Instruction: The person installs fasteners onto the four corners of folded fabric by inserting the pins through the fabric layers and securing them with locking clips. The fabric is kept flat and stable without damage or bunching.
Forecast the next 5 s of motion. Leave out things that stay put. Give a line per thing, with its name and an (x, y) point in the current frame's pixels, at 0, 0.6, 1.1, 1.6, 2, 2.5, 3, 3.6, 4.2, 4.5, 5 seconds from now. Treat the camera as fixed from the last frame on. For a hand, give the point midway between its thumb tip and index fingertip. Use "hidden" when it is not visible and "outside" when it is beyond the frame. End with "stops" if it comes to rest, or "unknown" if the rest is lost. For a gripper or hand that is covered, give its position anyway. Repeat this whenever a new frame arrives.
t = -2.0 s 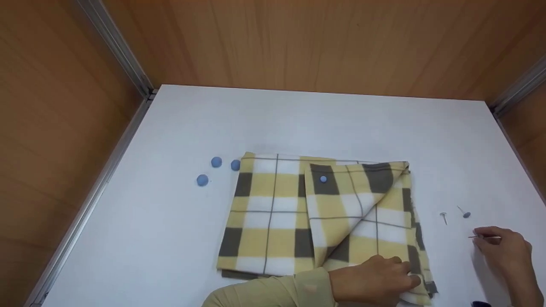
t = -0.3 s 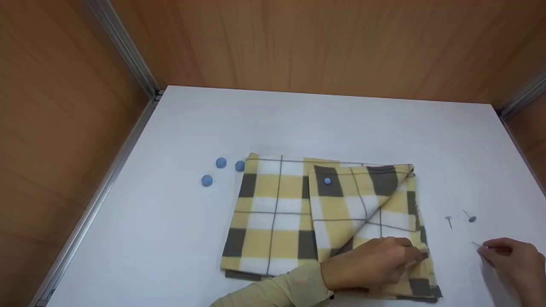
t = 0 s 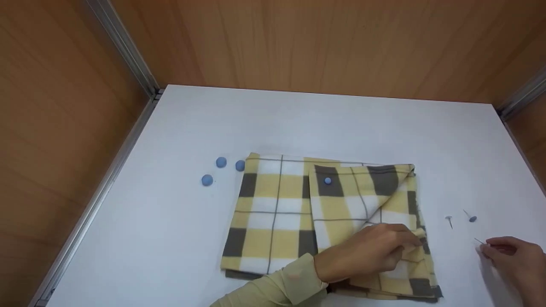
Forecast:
blue-headed pin: (483, 243) (480, 237) (474, 229) (458, 221) (442, 215) (419, 212) (398, 209) (389, 209) (386, 211) (385, 212) (378, 208)
left hand: (406, 246) (398, 227) (394, 219) (383, 205) (379, 203) (378, 200) (376, 200) stops
right hand: (484, 246) (481, 240) (472, 231) (455, 221) (440, 216) (415, 216) (395, 211) (386, 211) (382, 215) (381, 214) (376, 209)

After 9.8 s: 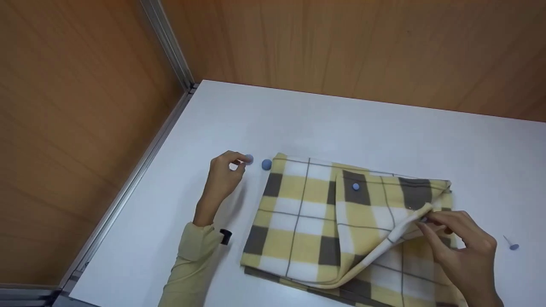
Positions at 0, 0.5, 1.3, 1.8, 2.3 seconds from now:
round blue locking clip: (233, 175) (233, 175) (236, 172) (276, 165) hidden
left hand: (244, 163) (235, 179) (238, 173) (278, 165) unknown

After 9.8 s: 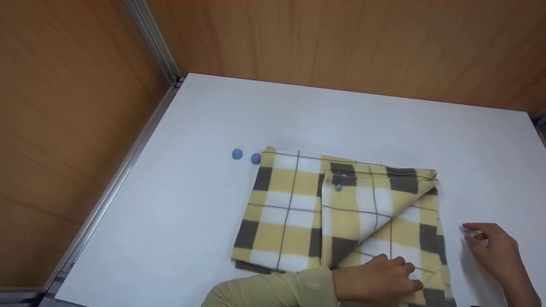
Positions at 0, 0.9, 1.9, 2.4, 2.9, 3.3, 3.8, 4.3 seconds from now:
blue-headed pin: (465, 229) (464, 239) (471, 240) (470, 232) (465, 227) (463, 223) (449, 209) (433, 206)
left hand: (410, 297) (417, 299) (428, 285) (421, 241) (399, 211) (390, 200) (387, 190) (389, 188)
right hand: (463, 233) (461, 242) (468, 241) (468, 231) (465, 226) (465, 222) (447, 210) (430, 208)

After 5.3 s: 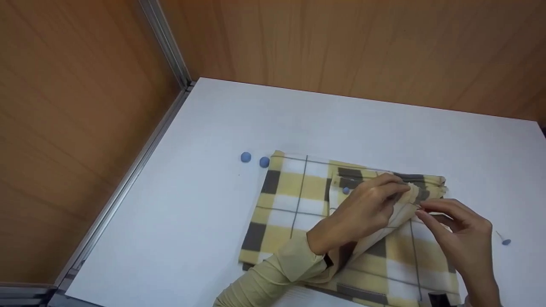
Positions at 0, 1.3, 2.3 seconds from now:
blue-headed pin: (419, 206) (403, 211) hidden
right hand: (418, 210) (405, 213) unknown

